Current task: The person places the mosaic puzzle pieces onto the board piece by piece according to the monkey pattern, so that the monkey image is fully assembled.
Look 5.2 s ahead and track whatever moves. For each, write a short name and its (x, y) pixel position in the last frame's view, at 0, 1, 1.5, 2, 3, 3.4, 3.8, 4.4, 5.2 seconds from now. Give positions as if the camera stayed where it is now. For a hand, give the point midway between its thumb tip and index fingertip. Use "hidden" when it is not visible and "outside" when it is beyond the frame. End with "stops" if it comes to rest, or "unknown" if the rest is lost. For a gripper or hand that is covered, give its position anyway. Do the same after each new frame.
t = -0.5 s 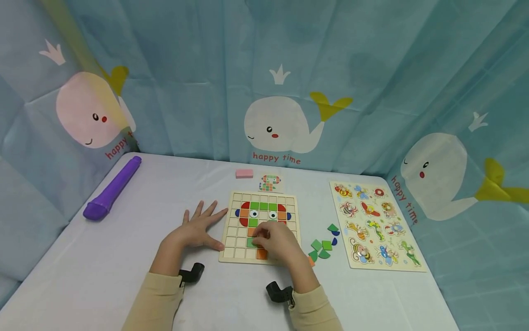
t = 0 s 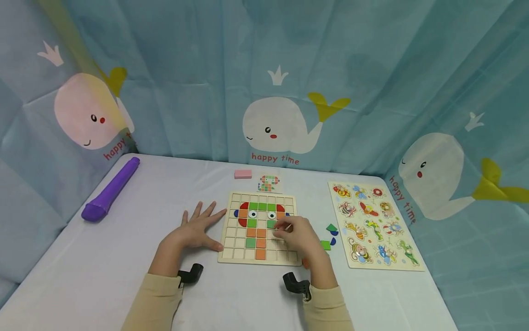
green square tile: (315, 245) (316, 246) (312, 241) (299, 233) (263, 238) (255, 245) (250, 250) stops
right hand: (269, 233) (309, 241) (307, 244) (296, 236) (258, 239) (251, 244) (247, 250) (246, 253) (276, 233)

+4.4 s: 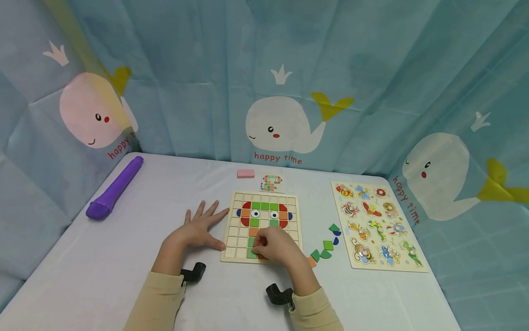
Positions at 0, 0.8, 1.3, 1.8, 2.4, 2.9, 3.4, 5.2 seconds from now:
green quarter-circle tile: hidden (334, 227) (334, 227) (334, 227) (335, 226) (322, 224) (301, 223) (273, 243)
right hand: (248, 253) (278, 233) (308, 224) (323, 226) (326, 227) (319, 221) (296, 222) (267, 245)

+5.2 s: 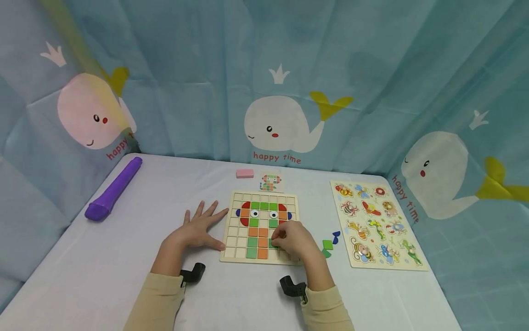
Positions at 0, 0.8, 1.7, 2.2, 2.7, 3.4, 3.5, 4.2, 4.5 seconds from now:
lime green square tile: (327, 245) hidden (328, 243) (327, 240) (323, 236) (287, 233) (282, 233) (256, 237) (247, 238)
right hand: (266, 244) (303, 237) (323, 246) (323, 245) (319, 240) (284, 235) (279, 236) (253, 238) (243, 239)

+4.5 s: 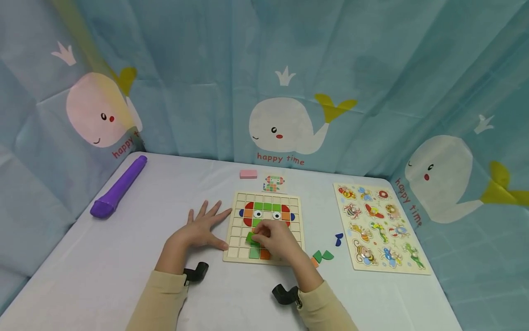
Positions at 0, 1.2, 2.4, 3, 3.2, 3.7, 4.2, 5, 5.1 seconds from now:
green quarter-circle tile: (327, 256) (327, 256) hidden (328, 255) (327, 256) (326, 241) (311, 227) (277, 223) (272, 224)
right hand: (247, 239) (244, 243) (300, 240) (320, 259) (321, 261) (322, 241) (305, 230) (271, 224) (267, 224)

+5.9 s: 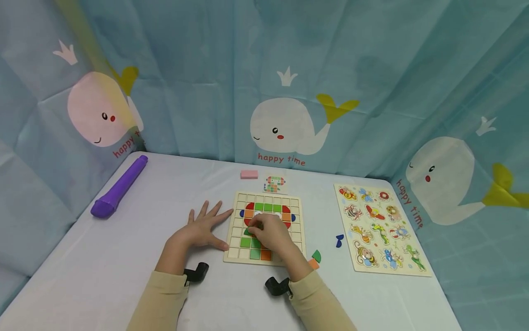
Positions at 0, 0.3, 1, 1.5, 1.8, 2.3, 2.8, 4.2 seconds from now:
orange square tile: (314, 264) (314, 264) (314, 264) (314, 264) (314, 264) (314, 264) (313, 264) (274, 238)
right hand: (241, 231) (239, 231) (249, 228) (267, 229) (279, 232) (295, 250) (307, 268) (268, 240)

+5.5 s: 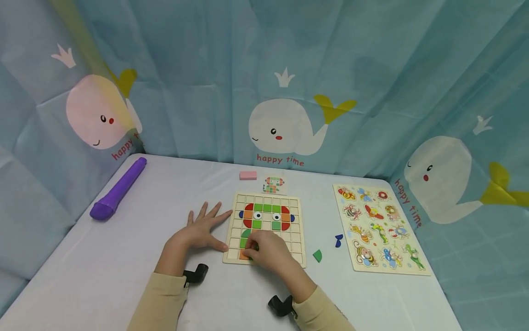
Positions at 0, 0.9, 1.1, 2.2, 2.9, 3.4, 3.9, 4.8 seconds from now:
green quarter-circle tile: (317, 256) (317, 256) (317, 256) (317, 252) (298, 241) (284, 232) (257, 237) (233, 253)
right hand: (239, 256) (251, 247) (263, 242) (309, 257) (305, 251) (279, 238) (251, 240) (227, 253)

